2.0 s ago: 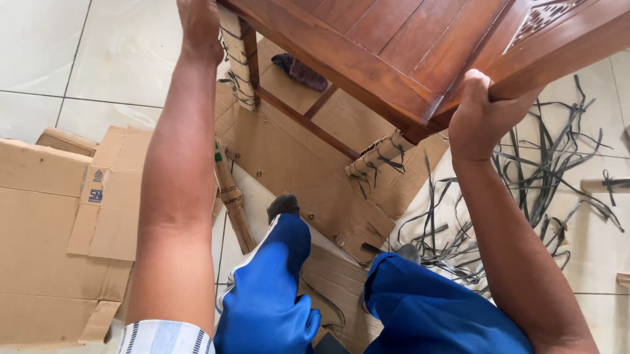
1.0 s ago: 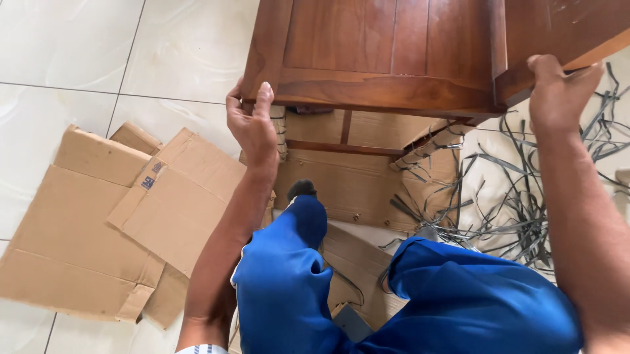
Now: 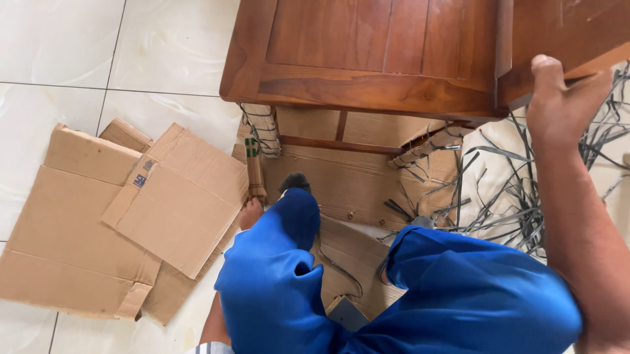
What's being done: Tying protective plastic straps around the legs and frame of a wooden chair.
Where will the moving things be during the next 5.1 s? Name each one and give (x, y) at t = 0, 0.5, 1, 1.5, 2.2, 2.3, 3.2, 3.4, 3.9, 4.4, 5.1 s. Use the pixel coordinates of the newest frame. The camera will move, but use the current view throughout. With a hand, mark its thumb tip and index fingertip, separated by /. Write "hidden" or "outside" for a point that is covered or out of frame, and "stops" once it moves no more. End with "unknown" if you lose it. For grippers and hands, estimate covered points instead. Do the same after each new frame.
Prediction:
folded cardboard strip: (255, 172) (258, 176) (305, 202) (357, 166) (350, 136) (348, 138) (348, 148) (349, 146) (344, 133) stops
left hand: (268, 197)/(260, 190) (251, 202)/(248, 193) (288, 191)/(298, 176) (345, 166)/(358, 155) (322, 141)/(325, 139) (324, 140)/(327, 137) (335, 154)/(333, 140) (336, 152)/(335, 138) (394, 185)/(400, 157) (389, 213)/(389, 201) (385, 215)/(380, 207)
right hand: (545, 73)/(563, 58) (555, 66)/(557, 54) (477, 156)/(495, 158) (399, 183)/(389, 152) (382, 157)/(375, 137) (381, 155)/(375, 134) (369, 153)/(378, 135) (381, 166)/(394, 146) (414, 230)/(423, 219) (425, 254)/(422, 252) (421, 241)/(424, 235)

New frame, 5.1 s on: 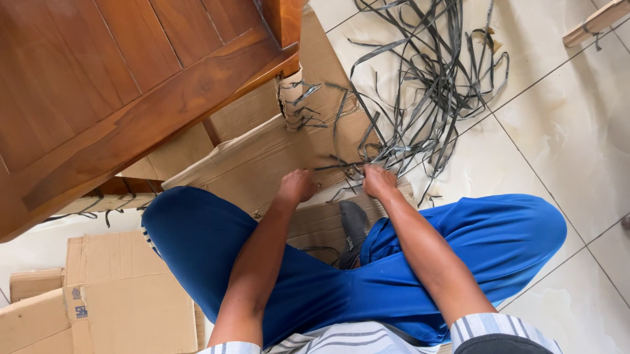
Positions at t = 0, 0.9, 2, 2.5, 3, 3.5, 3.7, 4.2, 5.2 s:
black plastic strap: hidden hidden hidden hidden hidden (356, 94) (351, 93) (333, 122) (297, 154)
left hand: (315, 186)/(308, 181) (316, 189)/(313, 177) (317, 190)/(315, 182) (313, 195)/(311, 187) (314, 191)/(314, 181) (305, 190)/(303, 179) (301, 187)/(300, 176) (302, 154)/(304, 154) (262, 125)/(255, 105)
right hand: (364, 178)/(363, 170) (377, 177)/(381, 177) (379, 160)/(377, 148) (381, 162)/(384, 153) (386, 132)/(387, 130) (388, 115)/(386, 107) (383, 112)/(383, 111) (308, 152)/(311, 147) (291, 154)/(294, 158)

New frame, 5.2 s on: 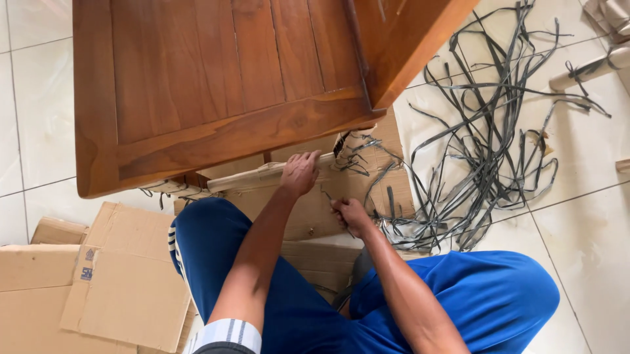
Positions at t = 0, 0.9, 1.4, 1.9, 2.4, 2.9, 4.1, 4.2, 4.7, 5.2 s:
black plastic strap: (337, 205) (323, 201) (321, 201) (325, 175) hidden hidden hidden hidden (331, 185) (329, 177)
left hand: (318, 171)/(318, 151) (321, 158)/(318, 140) (320, 154)/(315, 137) (319, 157)/(314, 144) (326, 161)/(326, 160) (327, 165)/(325, 155) (324, 168)/(318, 154) (324, 167)/(318, 154) (323, 167)/(323, 159) (324, 168)/(323, 162)
right hand: (332, 202)/(333, 207) (336, 172)/(334, 176) (331, 174)/(331, 173) (323, 176)/(319, 176) (331, 152)/(328, 155) (327, 146)/(333, 136) (330, 177)/(331, 170) (330, 178)/(331, 173) (329, 181)/(330, 182) (329, 181)/(327, 178)

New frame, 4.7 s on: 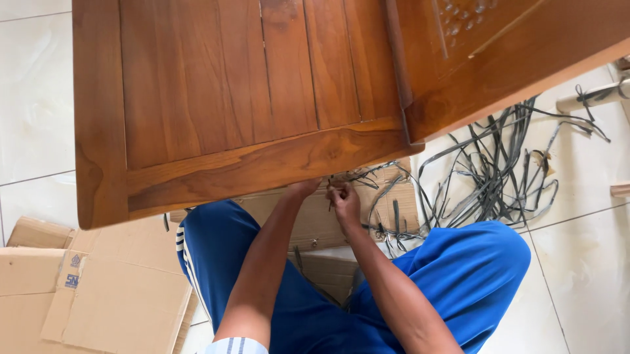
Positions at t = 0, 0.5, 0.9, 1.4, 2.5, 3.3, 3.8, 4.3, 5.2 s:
left hand: (323, 170)/(324, 161) (327, 173)/(326, 166) (325, 173)/(329, 165) (329, 177)/(327, 166) (329, 179)/(329, 174) (326, 173)/(325, 170) (330, 176)/(328, 173) (327, 171)/(325, 167) (326, 170)/(321, 162)

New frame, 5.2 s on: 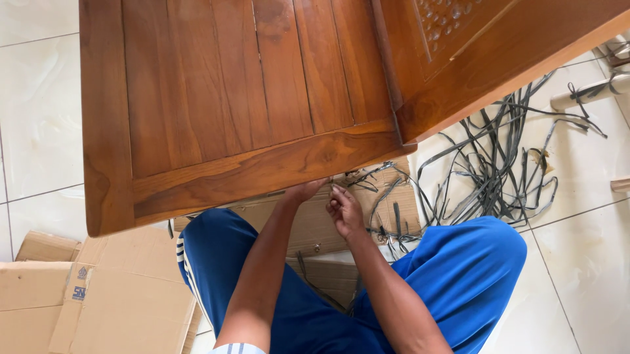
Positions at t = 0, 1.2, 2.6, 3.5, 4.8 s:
right hand: (335, 191)/(333, 187) (334, 181)/(333, 181) (333, 182)/(334, 179) (333, 182)/(331, 180) (337, 200)/(337, 203)

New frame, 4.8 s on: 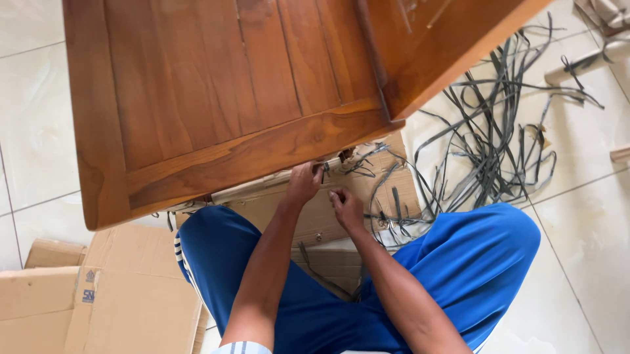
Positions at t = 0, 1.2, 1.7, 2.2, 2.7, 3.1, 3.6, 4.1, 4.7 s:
black plastic strap: (325, 170) (331, 158) (331, 158) (331, 158) (331, 158) (331, 158) (331, 158) (331, 158) hidden
black plastic strap: hidden hidden (436, 176) (361, 200) (332, 199) (330, 194) (325, 195) (315, 188) (307, 192)
left hand: (323, 169)/(320, 161) (370, 210)/(371, 207) (366, 208)/(367, 206) (345, 181)/(352, 191) (328, 180)/(333, 182) (329, 193)/(329, 195) (292, 155)/(290, 150) (298, 158)/(293, 155) (299, 164)/(298, 154)
right hand: (332, 192)/(333, 195) (436, 192)/(439, 187) (434, 190)/(439, 183) (356, 193)/(354, 193) (334, 197)/(334, 209) (333, 178)/(327, 179) (319, 186)/(318, 185) (312, 172)/(308, 170) (304, 170)/(301, 172)

